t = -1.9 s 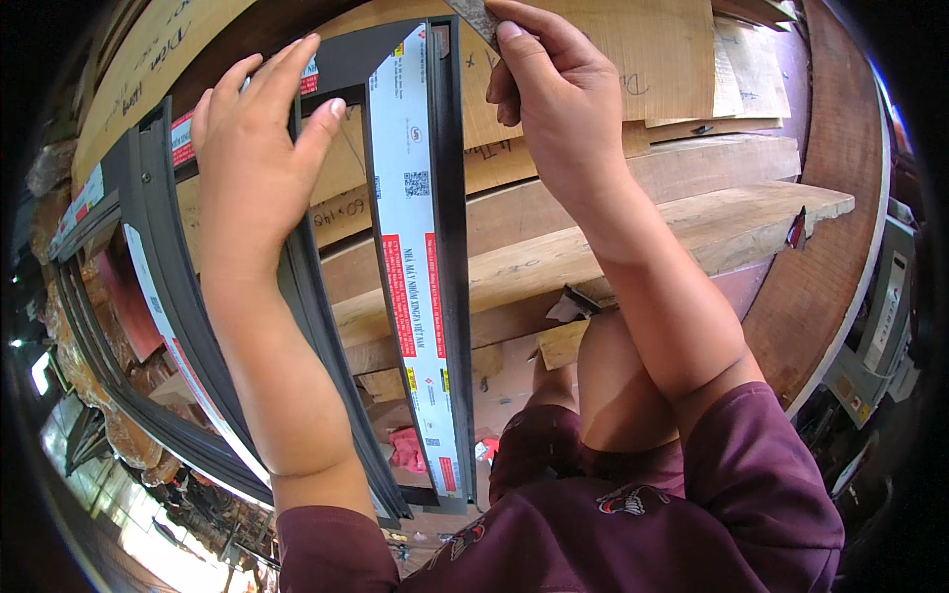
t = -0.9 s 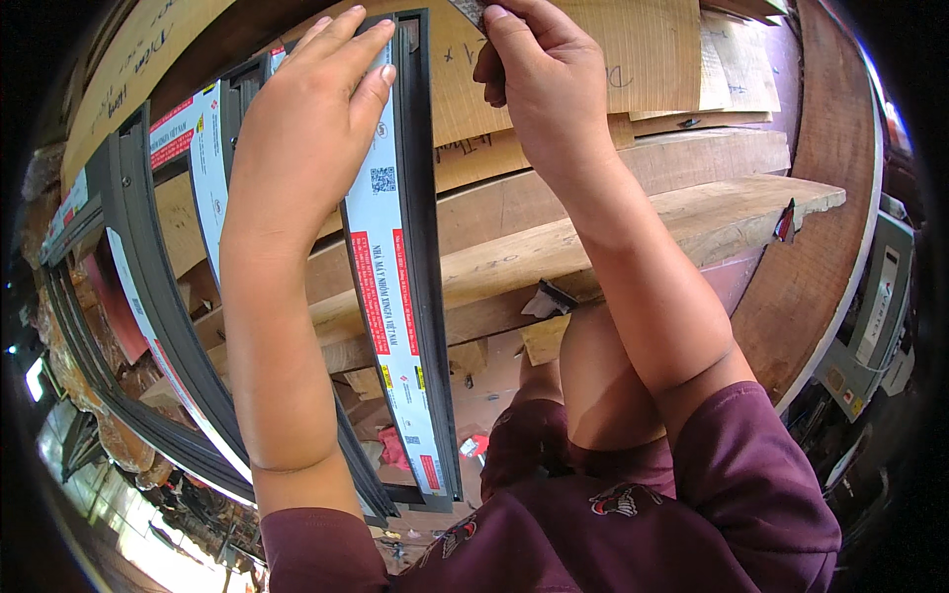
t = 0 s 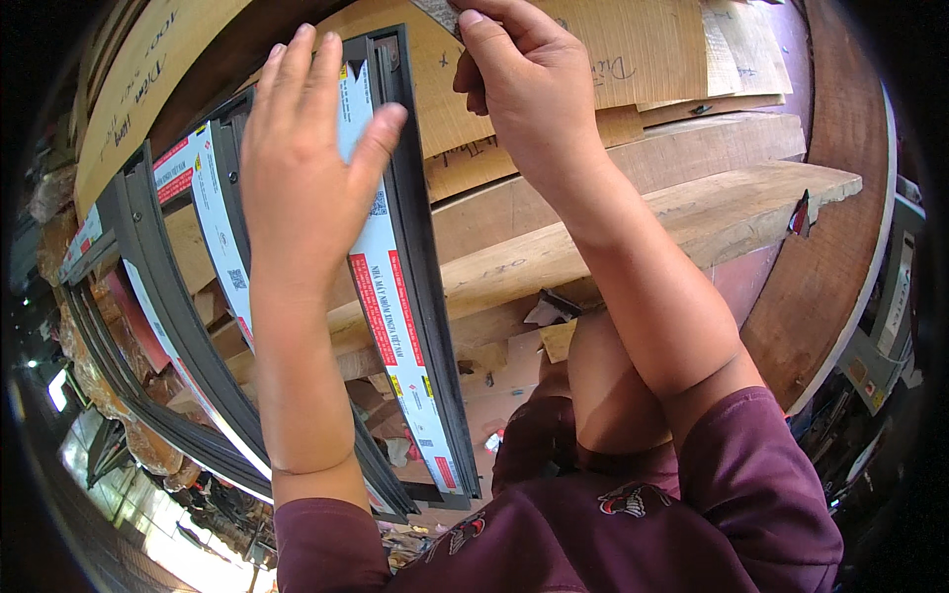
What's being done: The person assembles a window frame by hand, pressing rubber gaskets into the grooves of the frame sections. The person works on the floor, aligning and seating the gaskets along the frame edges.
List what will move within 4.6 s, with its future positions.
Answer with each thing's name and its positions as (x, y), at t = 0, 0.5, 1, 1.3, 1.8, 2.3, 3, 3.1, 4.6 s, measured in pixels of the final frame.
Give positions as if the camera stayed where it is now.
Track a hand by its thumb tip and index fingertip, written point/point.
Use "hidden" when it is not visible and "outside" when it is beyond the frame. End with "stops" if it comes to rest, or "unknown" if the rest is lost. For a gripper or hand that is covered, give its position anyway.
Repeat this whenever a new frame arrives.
flat metal cutter blade: (442, 13) (442, 16) (434, 19) (422, 18) (407, 55) (388, 61) (373, 121) (371, 124) (401, 137)
scrap of black and white protective film: (356, 92) (349, 115) (336, 129) (345, 111) (337, 120) (336, 120) (334, 150) (331, 150) (314, 152)
left hand: (389, 110)/(345, 57) (394, 136)/(339, 75) (425, 163)/(399, 150) (362, 121)/(349, 90) (326, 107)/(329, 89) (332, 105)/(319, 100) (304, 107)/(302, 99) (305, 105)/(303, 99) (338, 103)/(328, 99)
right hand: (464, 16)/(441, 10) (460, 14)/(441, 6) (457, 22)/(436, 16) (452, 27)/(433, 19) (422, 51)/(405, 30) (408, 66)/(390, 54) (394, 114)/(368, 107) (394, 117)/(368, 111) (406, 135)/(389, 132)

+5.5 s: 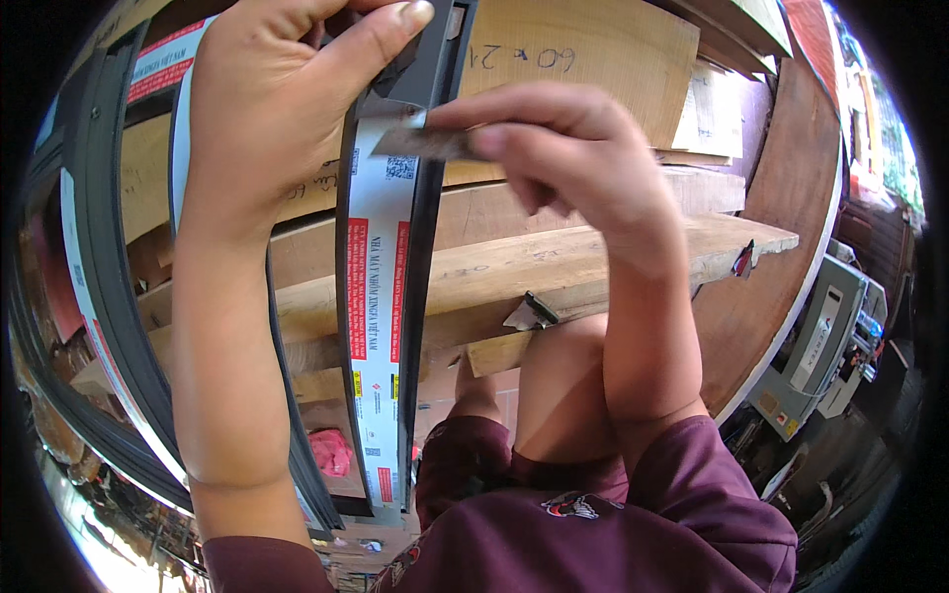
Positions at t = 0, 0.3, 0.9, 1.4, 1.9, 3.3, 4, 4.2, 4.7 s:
flat metal cutter blade: (430, 144) (442, 104) (462, 89) (455, 101) (450, 111) outside outside (577, 0) (562, 2)
scrap of black and white protective film: (394, 77) (403, 69) (428, 58) (425, 52) hidden hidden hidden hidden hidden
left hand: (398, 20)/(389, 17) (405, 10)/(400, 18) (406, 5)/(410, 13) outside/(407, 3) outside outside (350, 82)/(332, 83) (332, 111)/(332, 103) (334, 58)/(329, 50)
right hand: (469, 133)/(428, 122) (495, 89)/(451, 77) (516, 77)/(469, 70) (491, 93)/(444, 83) (496, 98)/(451, 82) (383, 83)/outside (473, 49)/outside (483, 42)/outside (495, 32)/outside

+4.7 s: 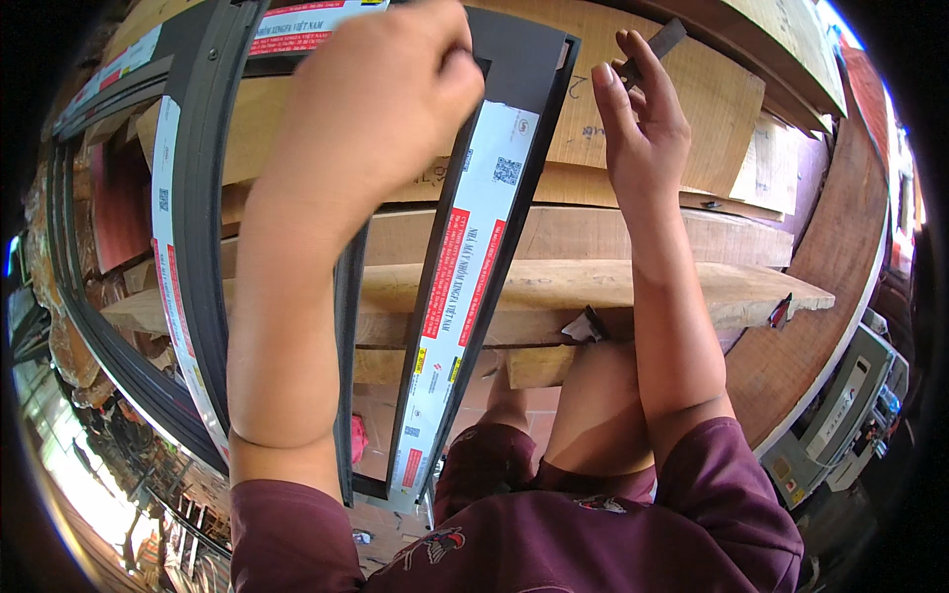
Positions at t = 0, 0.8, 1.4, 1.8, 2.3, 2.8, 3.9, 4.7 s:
flat metal cutter blade: (651, 52) (721, 63) (641, 32) (623, 38) (614, 40) (615, 51) (603, 52) (594, 54)
scrap of black and white protective film: (349, 36) (349, 36) (349, 36) (349, 36) (349, 36) (356, 14) (363, 16) hidden
left hand: (465, 67)/(457, 58) (598, 193)/(615, 173) outside outside (381, 7)/outside (369, 15)/(355, 8) (369, 13)/outside (371, 3)/outside
right hand: (593, 71)/(623, 40) (706, 66)/(706, 51) (631, 78)/(621, 42) (619, 76)/(606, 46) (611, 79)/(596, 53) (607, 79)/(597, 59) (594, 79)/(585, 60) (590, 77)/(578, 60)

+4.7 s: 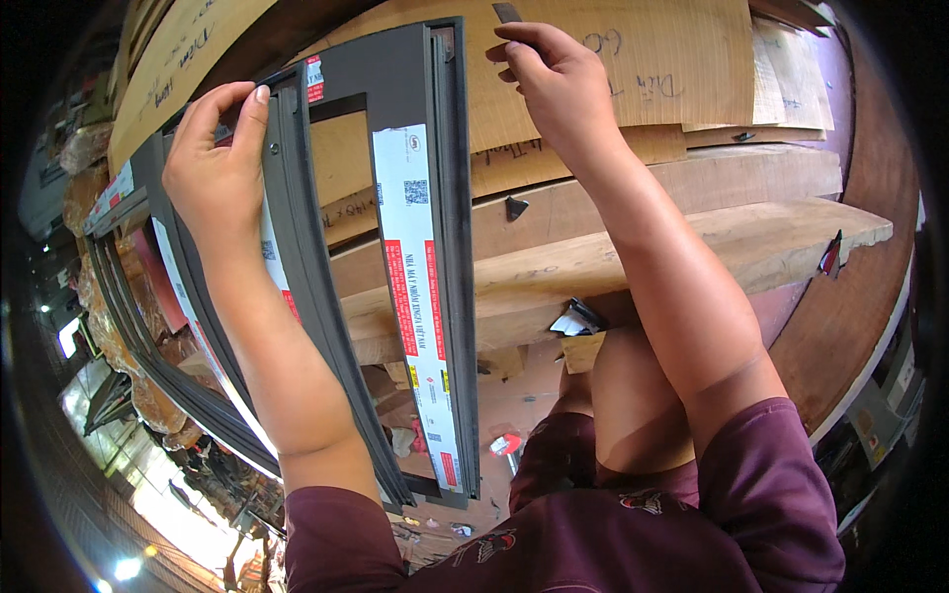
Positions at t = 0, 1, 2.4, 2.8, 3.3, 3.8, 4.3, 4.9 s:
flat metal cutter blade: (509, 18) (498, 26) stops
scrap of black and white protective film: hidden hidden hidden hidden hidden hidden (233, 120) (261, 217)
left hand: (256, 90)/(244, 91) (256, 78)/(243, 109) (238, 78)/(232, 107) (248, 91)/(235, 109) (234, 98)/(229, 111) (232, 102)/(229, 118) (218, 125)/(205, 126) (237, 238)/(236, 245)
right hand: (512, 44)/(499, 31) (504, 53)/(489, 42) (497, 55)/(490, 43) (497, 53)/(489, 42) (495, 53)/(487, 42) (493, 54)/(484, 44) (495, 55)/(485, 46) (505, 57)/(494, 44)

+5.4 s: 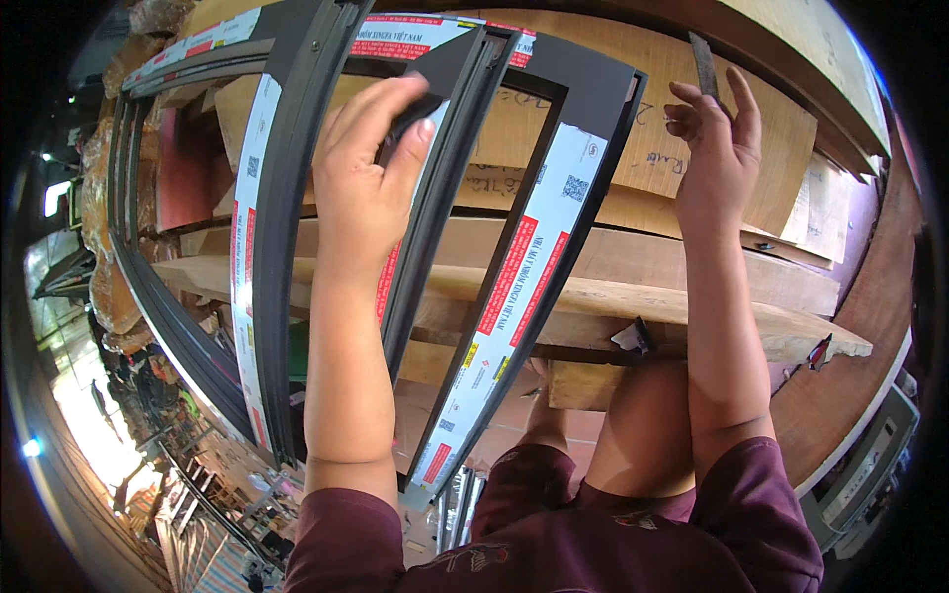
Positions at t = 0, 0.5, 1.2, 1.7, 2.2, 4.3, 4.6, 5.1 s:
flat metal cutter blade: (704, 71) (492, 124) (474, 152) (465, 142) (461, 144) (695, 239) (706, 225) (702, 224)
scrap of black and white protective film: (415, 113) (400, 130) (395, 136) (393, 131) (401, 139) (647, 182) (697, 199) (751, 222)
left hand: (435, 124)/(414, 84) (393, 108)/(390, 106) (393, 107)/(392, 109) (390, 112)/(393, 112) (371, 116)/(383, 125) (596, 251)/(620, 198) (632, 206)/(662, 179) (625, 210)/(629, 196)
right hand: (707, 99)/(719, 69) (546, 164)/(512, 125) (492, 169)/(470, 117) (426, 149)/(439, 72) (426, 144)/(419, 79) (699, 253)/(706, 230) (713, 246)/(724, 225) (702, 244)/(715, 221)

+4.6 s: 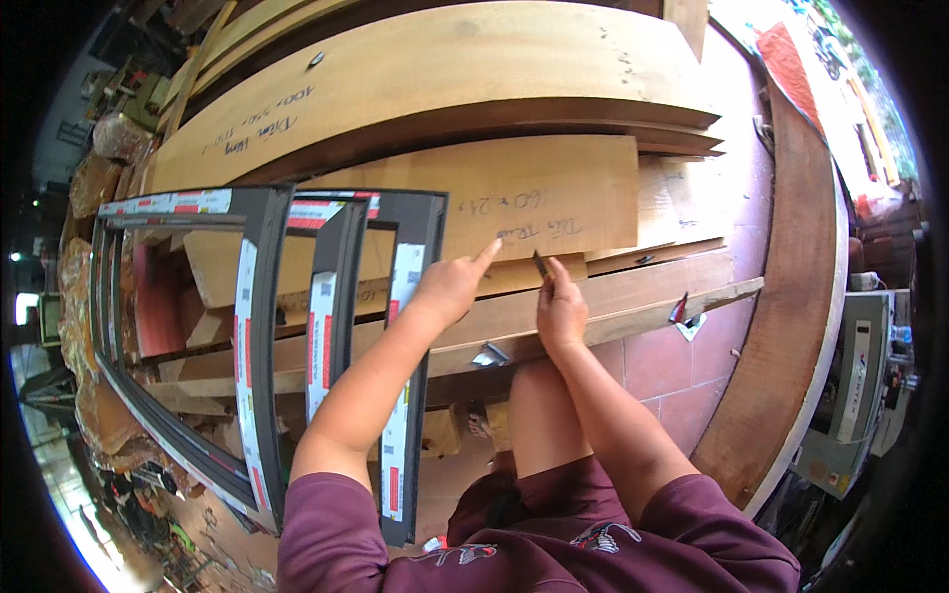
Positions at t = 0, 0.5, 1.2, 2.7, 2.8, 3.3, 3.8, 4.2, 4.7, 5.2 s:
flat metal cutter blade: (541, 267) (540, 267) (540, 269) (537, 267) (535, 269) (539, 268) (538, 268) (540, 269) (543, 273) (493, 243)
scrap of black and white protective film: (471, 256) (503, 252) stops
left hand: (476, 274)/(494, 249) (474, 278)/(476, 268) (344, 196)/(340, 194) (349, 194)/(344, 193) (346, 196)/(335, 194) (328, 195)/(326, 207) (306, 204)/(299, 201) (327, 204)/(308, 211) (273, 197)/(264, 201) (281, 194)/(273, 196)
right hand: (552, 279)/(556, 260) (545, 281)/(550, 261) (543, 281)/(548, 263) (538, 281)/(542, 265) (539, 280)/(543, 265) (539, 282)/(544, 266) (541, 282)/(545, 267) (542, 281)/(545, 267) (547, 282)/(550, 269) (499, 261)/(501, 239)

